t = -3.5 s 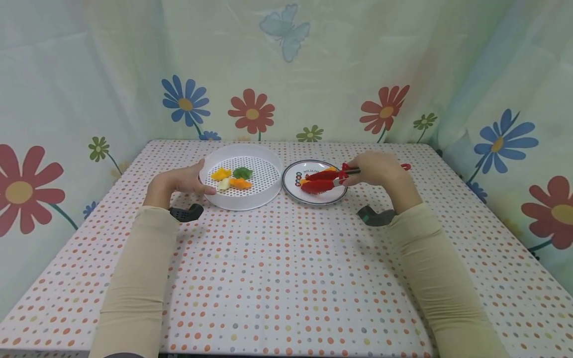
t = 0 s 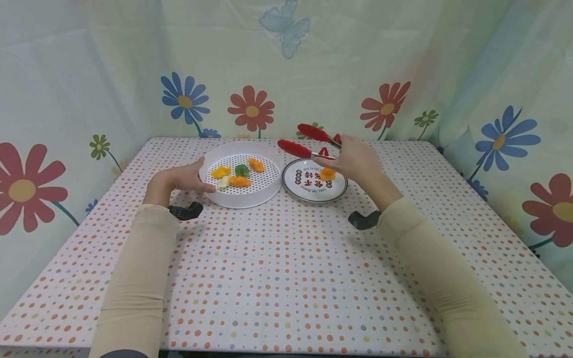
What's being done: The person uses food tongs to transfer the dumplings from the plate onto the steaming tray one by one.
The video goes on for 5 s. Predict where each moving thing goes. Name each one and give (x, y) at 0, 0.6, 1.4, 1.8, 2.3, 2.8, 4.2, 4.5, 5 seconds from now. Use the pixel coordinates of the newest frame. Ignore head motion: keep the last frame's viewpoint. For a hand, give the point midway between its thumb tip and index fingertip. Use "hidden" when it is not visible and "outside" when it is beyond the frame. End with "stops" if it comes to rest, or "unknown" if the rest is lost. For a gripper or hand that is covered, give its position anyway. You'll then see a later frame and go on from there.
red food tongs: (330, 149) (352, 158) (365, 171) (366, 173) (364, 174) (363, 172) (283, 161) (284, 162) (325, 156)
orange dumpling: (327, 174) (327, 174) (326, 174) (325, 175) (326, 174) (323, 171) (255, 173) (256, 176) (258, 177)
right hand: (341, 152) (369, 161) (379, 172) (382, 175) (381, 176) (379, 174) (299, 167) (301, 165) (338, 160)

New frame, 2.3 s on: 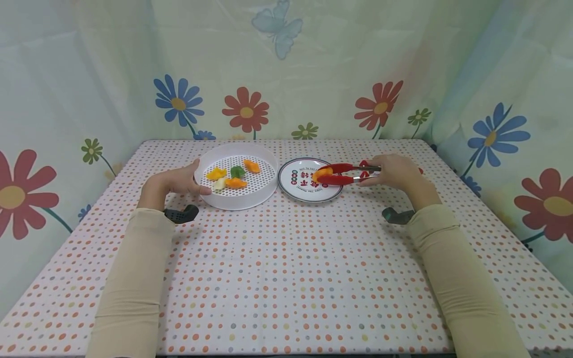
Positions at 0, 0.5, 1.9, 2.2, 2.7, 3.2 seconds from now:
red food tongs: (360, 173) (358, 171) (278, 161) (280, 162) (321, 156) (327, 176)
orange dumpling: (321, 174) (319, 170) (251, 174) (252, 177) stops
right hand: (377, 174) (375, 172) (295, 167) (297, 166) (334, 159) (342, 179)

